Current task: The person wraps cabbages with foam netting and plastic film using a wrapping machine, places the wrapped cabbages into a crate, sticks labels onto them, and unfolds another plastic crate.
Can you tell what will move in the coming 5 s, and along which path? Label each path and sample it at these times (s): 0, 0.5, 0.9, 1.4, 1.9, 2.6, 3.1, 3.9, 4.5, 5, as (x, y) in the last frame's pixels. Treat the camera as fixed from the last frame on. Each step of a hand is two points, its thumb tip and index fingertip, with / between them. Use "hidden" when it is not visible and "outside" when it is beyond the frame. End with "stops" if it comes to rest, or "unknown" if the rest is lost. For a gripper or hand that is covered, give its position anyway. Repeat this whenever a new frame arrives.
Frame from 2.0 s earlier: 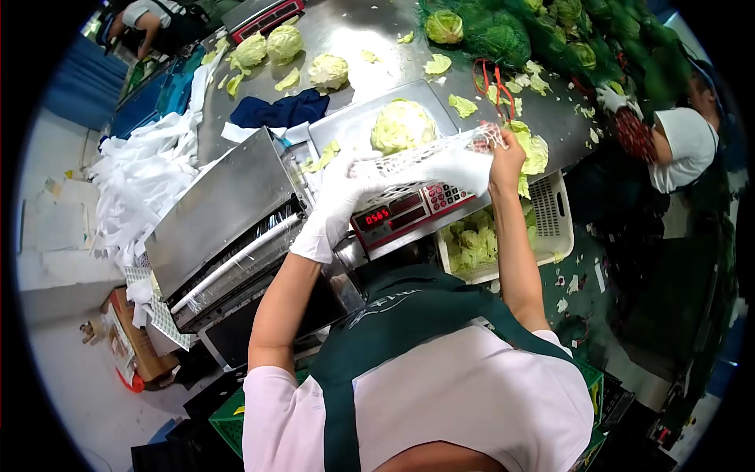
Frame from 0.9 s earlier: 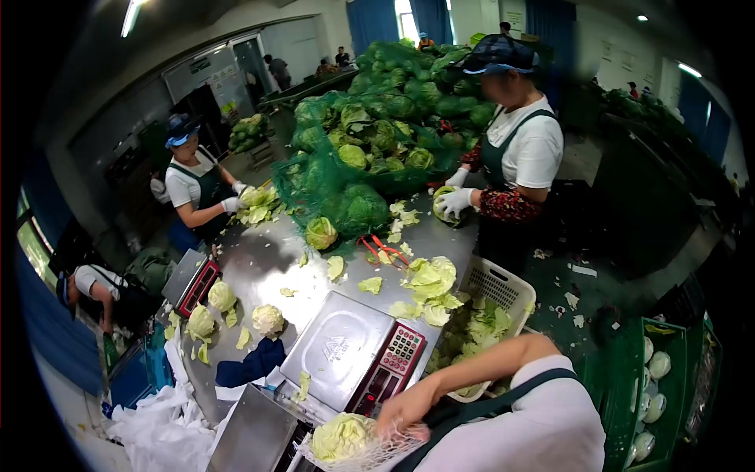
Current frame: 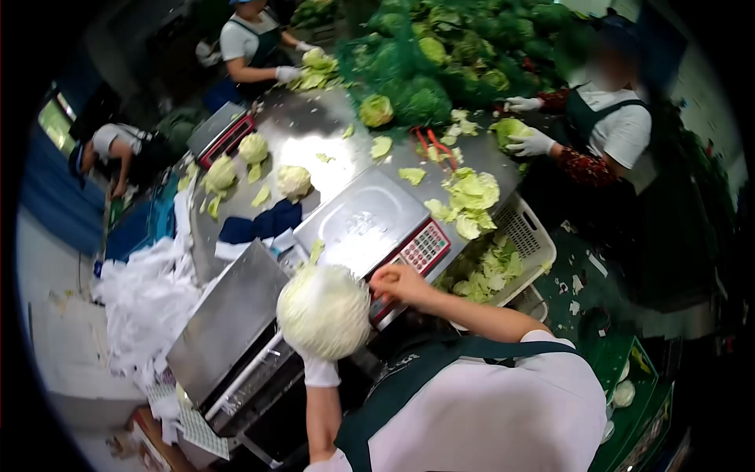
pale green cabbage: (323, 310) (370, 219) (352, 226) (312, 236) (220, 333) (221, 327) (221, 327) (290, 415) (307, 421) (321, 414)
white foam net sleeve: (323, 321) (374, 226) (353, 233) (314, 244) (221, 342) (222, 336) (222, 336) (294, 421) (310, 426) (325, 418)
clear plastic film sheet: hidden hidden hidden hidden hidden hidden (221, 396) (229, 431) (284, 421) (297, 416)
left hand: (295, 311)/(308, 285) (334, 221)/(334, 215) (316, 213)/(315, 213) (277, 221)/(298, 221) (189, 325)/(209, 313) (238, 388)/(240, 383) (160, 362)/(153, 346) (264, 428)/(282, 417) (271, 440)/(284, 449) (279, 402)/(278, 398)
right hand: (373, 283)/(371, 282) (384, 208)/(385, 193) (383, 194)/(384, 176) (311, 224)/(313, 206) (208, 323)/(215, 297) (292, 335)/(290, 331) (201, 295)/(196, 275) (288, 405)/(293, 386) (322, 374)/(345, 375) (305, 385)/(309, 383)

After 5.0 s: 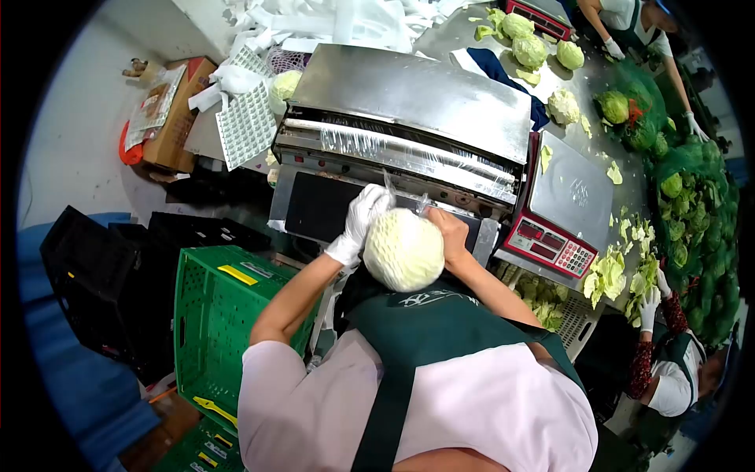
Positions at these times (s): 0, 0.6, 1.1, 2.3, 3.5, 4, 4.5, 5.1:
pale green cabbage: (403, 249) (460, 308) (448, 273) hidden hidden hidden hidden hidden
white foam net sleeve: (401, 256) (460, 316) (448, 279) hidden hidden hidden hidden hidden
small film-wrapped cabbage: (285, 90) (285, 90) (285, 90) (285, 90) hidden hidden hidden (204, 94)
clear plastic film sheet: (405, 230) (461, 303) (434, 276) hidden hidden hidden hidden hidden
left hand: (390, 198)/(391, 193) (465, 230)/(483, 224) (389, 261)/(437, 230) (172, 194)/(161, 200) (302, 73)/(298, 67) (290, 99)/(297, 73) (299, 97)/(301, 72) (211, 101)/(181, 81)
right hand: (427, 215)/(434, 219) (415, 280)/(412, 268) (477, 187)/(457, 221) (460, 246)/(452, 250) (465, 239)/(459, 248) stops

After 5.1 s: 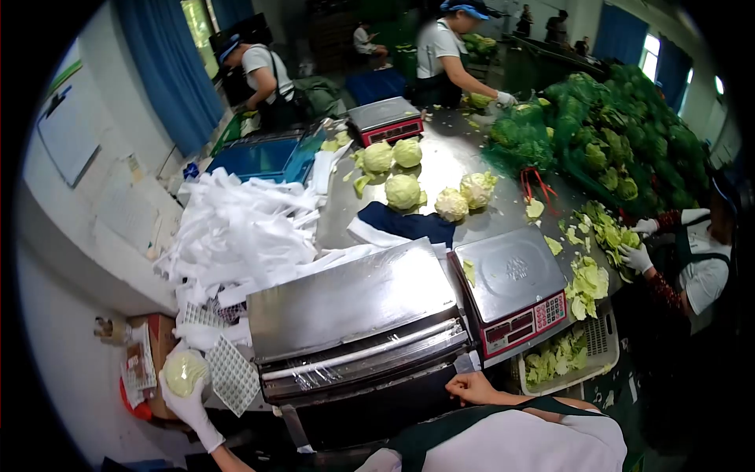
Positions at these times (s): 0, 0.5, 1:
small film-wrapped cabbage: (185, 372) (243, 453) outside
left hand: (197, 382)/(163, 371) outside outside

